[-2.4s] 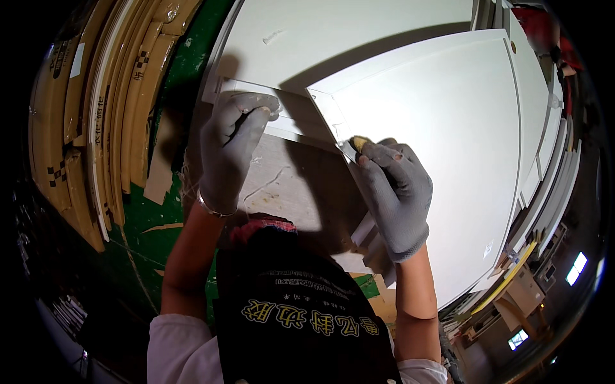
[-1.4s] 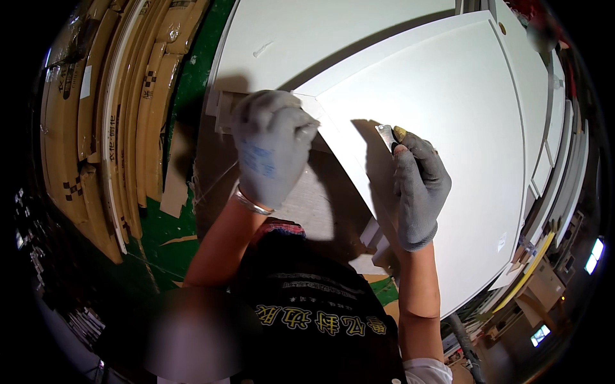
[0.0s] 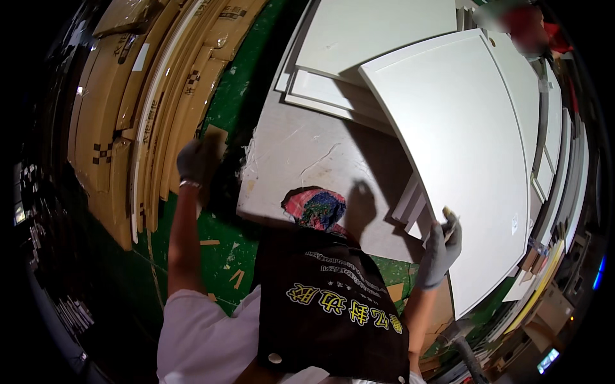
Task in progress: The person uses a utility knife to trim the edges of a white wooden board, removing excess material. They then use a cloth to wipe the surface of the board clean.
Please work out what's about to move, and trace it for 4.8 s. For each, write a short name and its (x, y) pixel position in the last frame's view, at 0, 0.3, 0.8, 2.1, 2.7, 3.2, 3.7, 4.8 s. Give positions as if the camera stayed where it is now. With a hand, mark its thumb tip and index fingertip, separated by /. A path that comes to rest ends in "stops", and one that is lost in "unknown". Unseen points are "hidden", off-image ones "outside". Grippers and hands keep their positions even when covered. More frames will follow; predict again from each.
large white wooden board with label: (461, 149) (461, 149) (461, 149) (461, 149) (461, 149) (447, 160) (437, 171) (435, 176)
small utility knife blade: (449, 228) (413, 263) (409, 281) (404, 286) (436, 318) (466, 289) (504, 265) (514, 234)
left hand: (207, 148)/(203, 140) (308, 187)/(316, 174) (187, 159)/(185, 142) (306, 68)/(298, 45) (370, 98)/(360, 71) (435, 273)/(447, 261) (439, 280)/(433, 261) (450, 284)/(451, 270)
right hand: (438, 220)/(444, 209) (402, 260)/(406, 253) (402, 280)/(406, 271) (398, 284)/(401, 278) (436, 319)/(435, 313) (463, 292)/(457, 286) (502, 269)/(503, 263) (514, 240)/(515, 233)

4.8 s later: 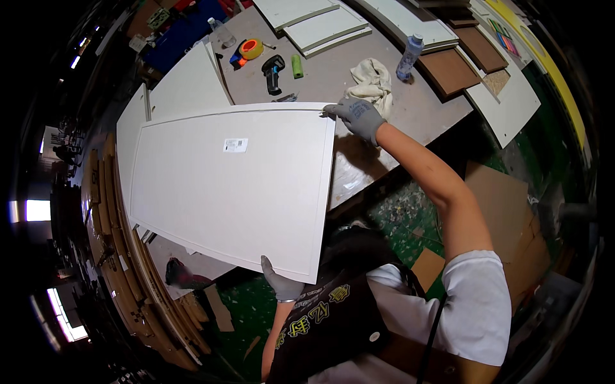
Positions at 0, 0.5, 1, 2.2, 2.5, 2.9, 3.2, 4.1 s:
large white wooden board with label: (229, 190) (231, 188) (234, 188) (237, 178) (241, 175) (236, 176) (235, 181) (237, 184)
small utility knife blade: (328, 114) (324, 165) (330, 112) (314, 246) (323, 229) (334, 206) (343, 102) (325, 152)
left hand: (262, 256)/(276, 237) (263, 254)/(277, 237) (264, 256)/(280, 239) (271, 249)/(294, 234) (279, 248)/(304, 236) (276, 248)/(294, 234) (276, 252)/(286, 239) (281, 251)/(287, 238)
right hand: (344, 114)/(327, 112) (342, 165)/(324, 162) (345, 112)/(329, 107) (331, 250)/(317, 245) (325, 294)/(322, 286) (324, 214)/(337, 216) (334, 110)/(341, 121) (343, 153)/(325, 151)

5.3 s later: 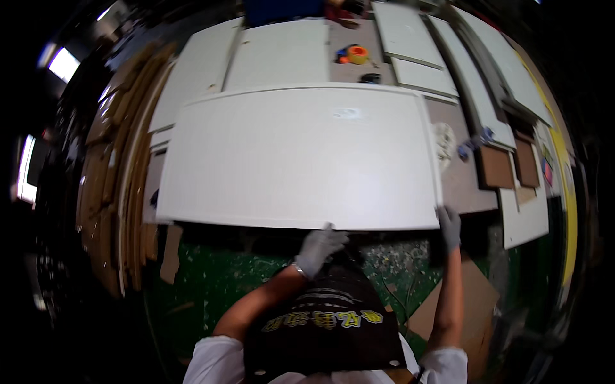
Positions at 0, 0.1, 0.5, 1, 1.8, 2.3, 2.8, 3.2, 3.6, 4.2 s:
large white wooden board with label: (303, 158) (312, 150) (308, 145) (298, 155) (293, 151) (292, 151) (289, 151) (291, 151) (290, 151) (296, 152)
small utility knife blade: hidden hidden (445, 173) (450, 178) (432, 171) (384, 181) (436, 165) (427, 169) (410, 173) (389, 174)
left hand: (327, 222)/(339, 231) (290, 205)/(308, 214) (195, 213)/(212, 213) (158, 205)/(167, 209) (155, 203)/(163, 207) stops
right hand: (439, 208)/(435, 208) (438, 173)/(436, 174) (436, 169)/(433, 164) (449, 186)/(453, 176) (437, 183)/(436, 170) (399, 193)/(395, 178) (440, 179)/(438, 166) (432, 182)/(430, 169) (416, 186)/(416, 172) (401, 189)/(399, 174)

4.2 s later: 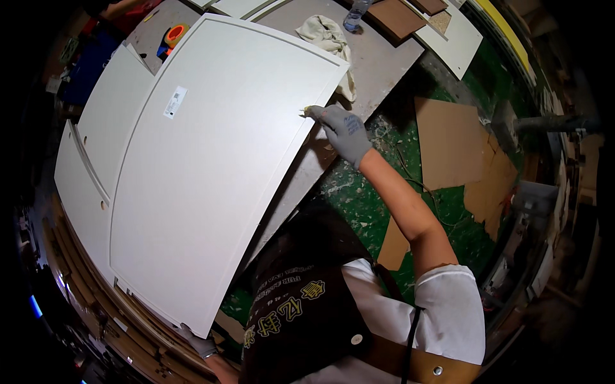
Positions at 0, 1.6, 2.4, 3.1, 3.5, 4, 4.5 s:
large white wooden board with label: (211, 163) (179, 242) (184, 223) (206, 171) (205, 165) stops
small utility knife blade: (305, 113) (220, 282) (289, 267) (310, 133) (314, 137) (339, 53) (296, 125)
left hand: (179, 327)/(180, 317) (189, 313)/(203, 297) (197, 311)/(202, 301) (187, 323)/(187, 311) (196, 325)/(183, 316) (203, 327)/(183, 317) (203, 325)/(180, 319)
right hand: (328, 116)/(314, 104) (238, 287)/(221, 281) (276, 268)/(283, 265) (299, 137)/(302, 149) (310, 149)/(319, 137) (350, 63)/(344, 51) (315, 131)/(299, 121)

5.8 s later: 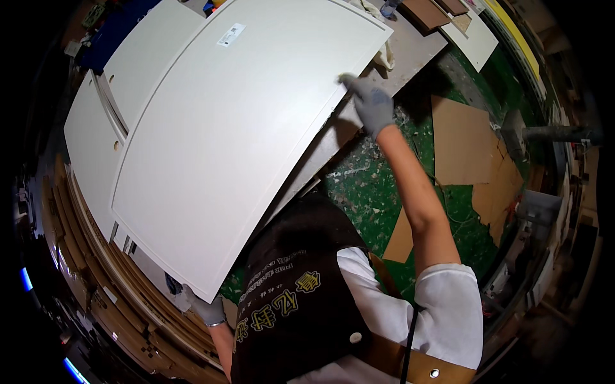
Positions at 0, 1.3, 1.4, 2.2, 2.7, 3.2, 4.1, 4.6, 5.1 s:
large white wooden board with label: (238, 125) (214, 165) (212, 166) (204, 175) (203, 171) (229, 131) (221, 149) (207, 177) (208, 179)
small utility knife blade: (342, 81) (274, 179) (271, 184) (230, 312) (266, 234) (301, 165) (254, 226) (239, 261) (230, 306)
left hand: (188, 284)/(189, 275) (226, 271)/(224, 247) (221, 270)/(225, 247) (218, 256)/(238, 248) (219, 267)/(232, 254) (218, 271)/(220, 259) (228, 273)/(212, 263) (223, 267)/(229, 252) (224, 270)/(229, 255)
right hand: (348, 93)/(337, 80) (293, 186)/(277, 176) (291, 190)/(275, 181) (246, 307)/(232, 303) (259, 233)/(270, 241) (290, 163)/(296, 174) (280, 226)/(260, 218) (262, 257)/(245, 252) (249, 301)/(233, 297)

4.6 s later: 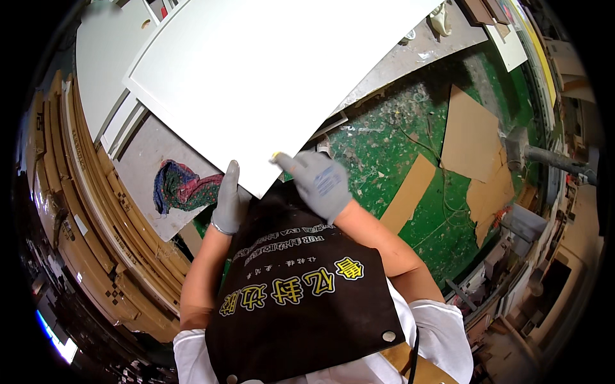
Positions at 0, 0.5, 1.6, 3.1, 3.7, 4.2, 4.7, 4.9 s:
large white wooden board with label: (264, 56) (264, 58) (275, 44) (282, 23) (287, 25) (292, 22) (292, 25) (293, 28)
small utility knife blade: (275, 159) (238, 228) (364, 82) outside (401, 19) (407, 16) (397, 22) (367, 49)
left hand: (246, 169)/(255, 154) (242, 177)/(250, 162) (238, 181)/(241, 164) (189, 190)/(198, 177) (194, 190)/(199, 175) (196, 183)/(201, 169) (201, 179)/(204, 166) (209, 175)/(216, 162)
right hand: (306, 158)/(288, 148) (266, 222)/(246, 214) (349, 85)/(345, 98) outside (413, 32)/(406, 17) (416, 27)/(407, 16) (408, 34)/(400, 21) (383, 65)/(374, 47)

